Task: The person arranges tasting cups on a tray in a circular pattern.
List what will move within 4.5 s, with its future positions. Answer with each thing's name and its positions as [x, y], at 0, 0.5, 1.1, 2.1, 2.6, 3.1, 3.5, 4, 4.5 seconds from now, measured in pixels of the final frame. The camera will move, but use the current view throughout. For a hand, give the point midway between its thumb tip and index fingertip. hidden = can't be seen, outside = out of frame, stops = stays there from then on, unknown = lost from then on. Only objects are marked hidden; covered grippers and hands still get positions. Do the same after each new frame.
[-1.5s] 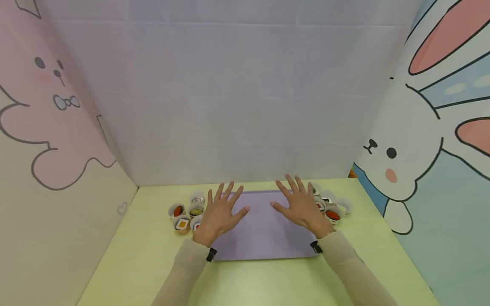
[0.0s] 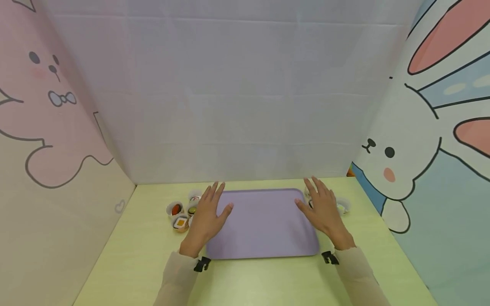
left hand: [227, 194] [219, 200] [211, 212] [206, 222] [205, 227] [205, 234] stops
right hand: [299, 190] [310, 193] [323, 197] [334, 207] [333, 209] [333, 211] [334, 212] stops

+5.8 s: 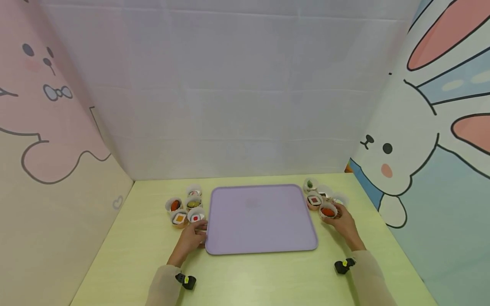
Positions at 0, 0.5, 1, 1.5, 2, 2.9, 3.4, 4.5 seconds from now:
tasting cup with red food: [328, 212] [328, 214] [328, 215] [328, 214] [330, 209] [321, 188] [306, 181] [264, 182]
right hand: [327, 210] [326, 211] [326, 212] [326, 213] [326, 207] [316, 188] [301, 181] [260, 181]

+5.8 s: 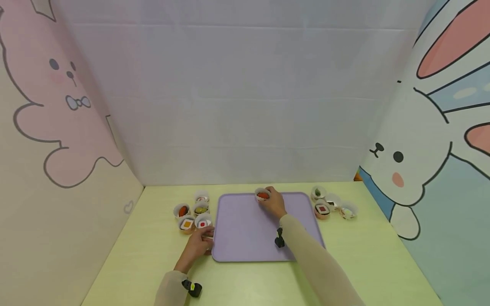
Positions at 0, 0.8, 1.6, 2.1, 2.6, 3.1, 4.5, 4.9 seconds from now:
right hand: [260, 196] [265, 187] [278, 176] [298, 174] [323, 178] [348, 183] [354, 204] [349, 206]

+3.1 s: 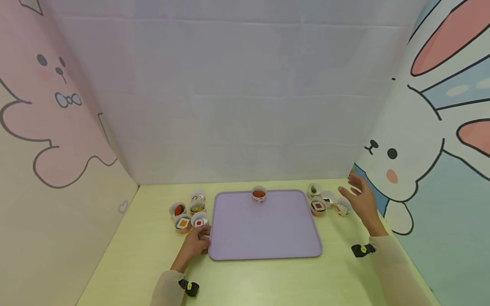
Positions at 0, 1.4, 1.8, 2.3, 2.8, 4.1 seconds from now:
tasting cup with pale white food: [343, 207] [343, 207] [345, 207] [345, 207] [344, 208] [351, 196]
right hand: [344, 180] [350, 201] [345, 202] [343, 205] [342, 207] [347, 194]

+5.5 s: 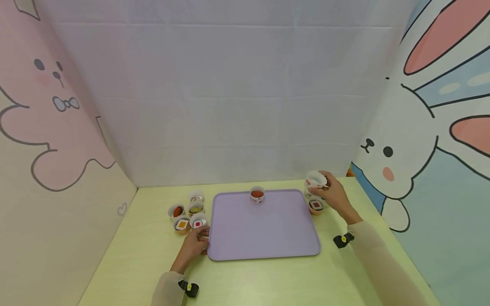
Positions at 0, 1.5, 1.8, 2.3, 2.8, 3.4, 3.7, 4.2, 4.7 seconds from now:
tasting cup with pale white food: [316, 181] [280, 192] [278, 195] [274, 198] stops
right hand: [313, 180] [277, 192] [275, 196] [272, 199] [272, 200] [271, 200] [272, 199] [273, 195] [272, 189]

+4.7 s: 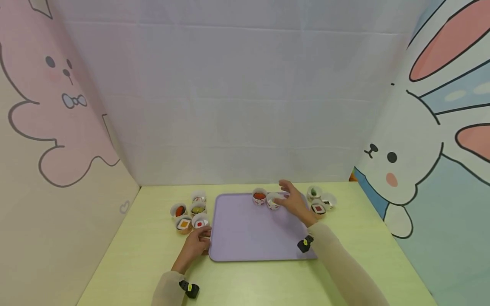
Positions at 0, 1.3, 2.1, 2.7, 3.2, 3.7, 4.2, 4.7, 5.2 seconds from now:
right hand: [275, 191] [305, 183] [331, 186] [340, 191] [337, 198] [332, 201] stops

